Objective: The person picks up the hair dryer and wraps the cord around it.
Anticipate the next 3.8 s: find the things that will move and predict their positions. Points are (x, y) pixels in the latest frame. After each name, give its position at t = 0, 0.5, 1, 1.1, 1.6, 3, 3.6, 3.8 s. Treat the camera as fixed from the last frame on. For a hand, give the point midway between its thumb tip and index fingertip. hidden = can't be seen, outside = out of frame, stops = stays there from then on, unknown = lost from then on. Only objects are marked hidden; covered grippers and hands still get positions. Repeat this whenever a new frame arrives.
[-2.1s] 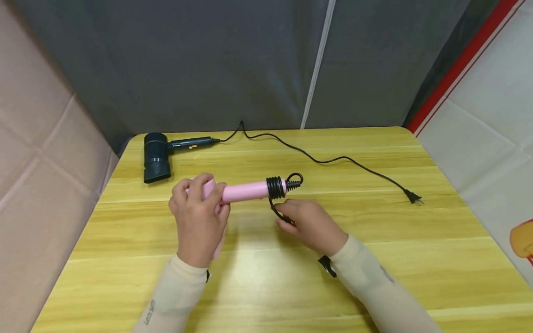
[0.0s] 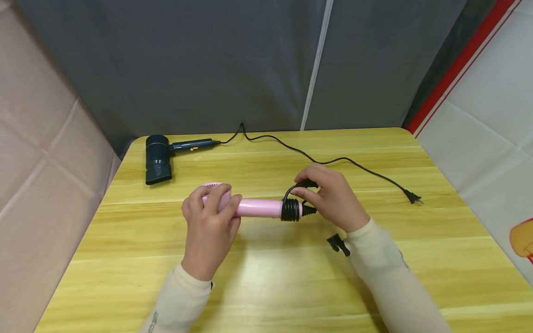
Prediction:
pink hair dryer with black cord: (247, 207) (249, 212) (242, 199) (243, 197) (245, 186) (258, 183) stops
left hand: (240, 208) (243, 212) (238, 200) (238, 198) (241, 187) (254, 187) (256, 181) unknown
right hand: (293, 192) (289, 195) (281, 204) (276, 204) (270, 199) (283, 202) (304, 194) unknown

